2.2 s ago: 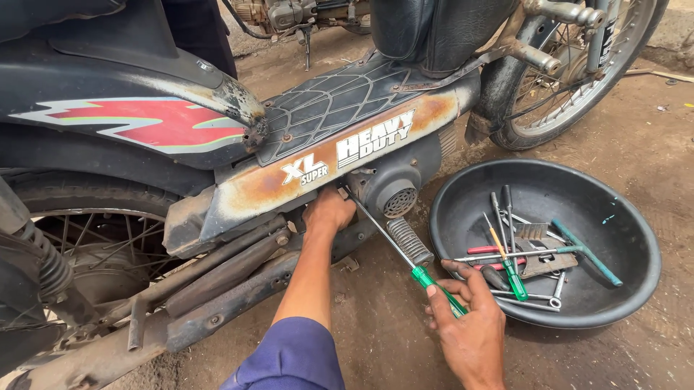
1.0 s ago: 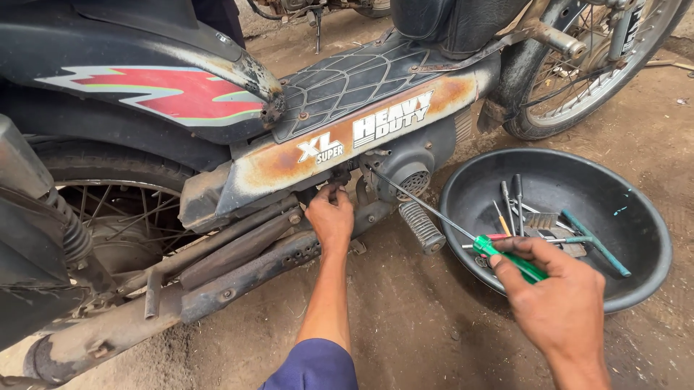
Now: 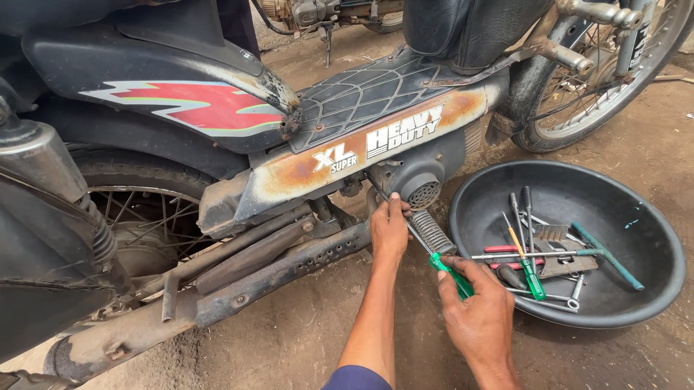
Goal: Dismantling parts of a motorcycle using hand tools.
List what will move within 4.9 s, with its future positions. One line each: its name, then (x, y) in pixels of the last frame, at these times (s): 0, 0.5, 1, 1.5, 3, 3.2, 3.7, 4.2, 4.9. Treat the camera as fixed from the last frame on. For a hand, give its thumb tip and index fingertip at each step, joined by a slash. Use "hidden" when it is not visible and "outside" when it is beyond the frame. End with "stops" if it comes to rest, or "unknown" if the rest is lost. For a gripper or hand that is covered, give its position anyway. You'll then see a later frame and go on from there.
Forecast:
long screwdriver with green handle: (434, 258) (431, 252) (434, 248) (423, 269) (418, 258) (421, 259) (418, 260) (425, 252) (422, 253)
left hand: (394, 195)/(407, 210) (387, 191)/(403, 211) (390, 189)/(406, 209) (382, 202)/(401, 219) (380, 194)/(396, 218) (383, 193)/(399, 216) (385, 193)/(403, 214) (384, 191)/(402, 212) (379, 189)/(397, 210)
right hand: (444, 274)/(449, 258) (436, 260)/(441, 251) (442, 249)/(436, 252) (425, 281)/(429, 263) (414, 268)/(416, 246) (419, 267)/(420, 245) (426, 265)/(427, 243) (432, 262)/(427, 241) (423, 260)/(420, 236)

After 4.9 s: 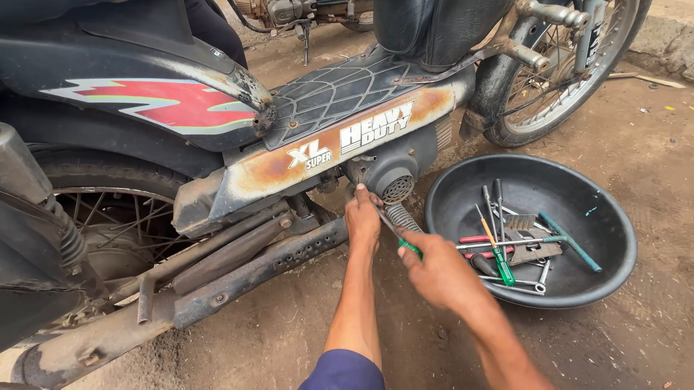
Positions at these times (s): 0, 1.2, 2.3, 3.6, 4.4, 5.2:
long screwdriver with green handle: (401, 242) (560, 264) (560, 260) (531, 252) stops
left hand: (359, 183)/(377, 203) (324, 173)/(306, 174) (330, 173)/(316, 175) (340, 169)/(338, 166) (329, 169)/(319, 169) (323, 173)/(304, 172)
right hand: (402, 248)/(399, 225) (563, 271)/(550, 256) (563, 274)/(573, 260) (344, 172)/(345, 174) (360, 241)/(357, 233) (406, 215)/(403, 220)

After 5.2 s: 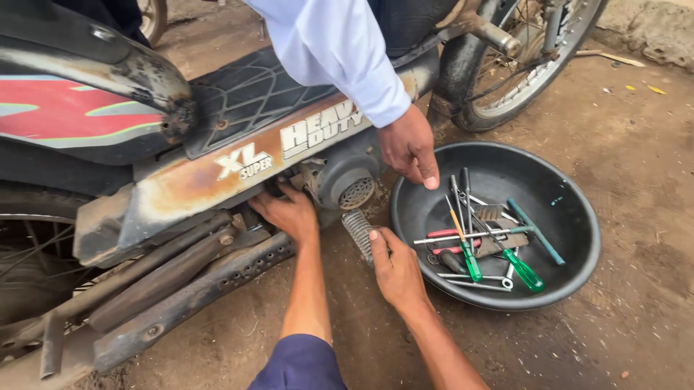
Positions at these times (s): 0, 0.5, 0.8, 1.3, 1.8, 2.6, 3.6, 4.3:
left hand: (279, 177)/(258, 176) (275, 172)/(276, 182) (279, 171)/(280, 175) (279, 170)/(286, 172) (264, 187)/(273, 169) (272, 187)/(294, 175) (283, 183)/(291, 176) (282, 179)/(283, 172)
right hand: (372, 231)/(369, 233) (374, 229)/(363, 237) (376, 229)/(363, 236) (378, 228)/(365, 232) (378, 233)/(368, 244) (280, 173)/(286, 162) (274, 167)/(281, 159) (272, 171)/(282, 160)

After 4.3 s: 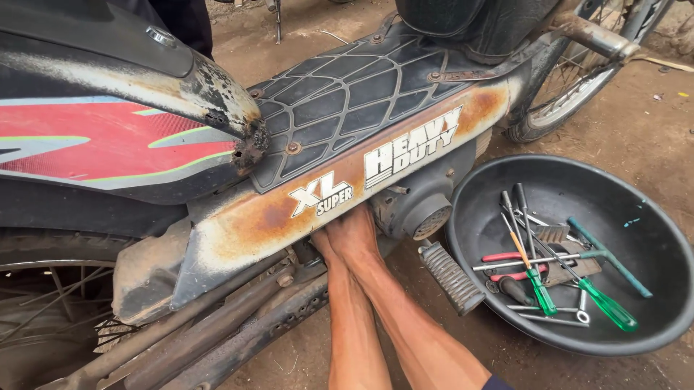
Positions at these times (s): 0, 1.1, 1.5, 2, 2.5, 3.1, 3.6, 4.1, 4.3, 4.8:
small metal carburetor: hidden hidden hidden hidden hidden hidden (344, 247) (365, 271) (362, 264) (383, 278)
left hand: (323, 208)/(321, 197) (348, 210)/(340, 199) (326, 217)/(323, 204) (339, 214)/(353, 200) (359, 210)/(363, 212) (352, 221)/(370, 215) (346, 270)/(372, 245) (351, 272)/(359, 259) (357, 267)/(356, 255) (354, 264)/(355, 259)
right hand: (326, 206)/(335, 191) (323, 209)/(329, 194) (327, 214)/(328, 202) (325, 220)/(326, 211) (320, 204)/(320, 194) (341, 229)/(346, 216) (345, 254)/(357, 246) (367, 281)/(375, 271) (370, 284)/(373, 270) (394, 298)/(394, 275)

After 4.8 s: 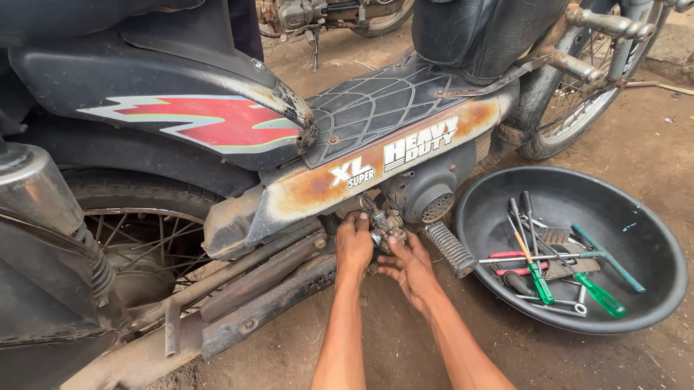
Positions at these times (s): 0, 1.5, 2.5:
small metal carburetor: (386, 227) (387, 226) (378, 215)
left hand: (364, 215)/(365, 215) (379, 207)/(380, 210) (395, 215)/(370, 209)
right hand: (393, 238)/(395, 228) (380, 240)/(386, 253) (476, 199)/(491, 189)

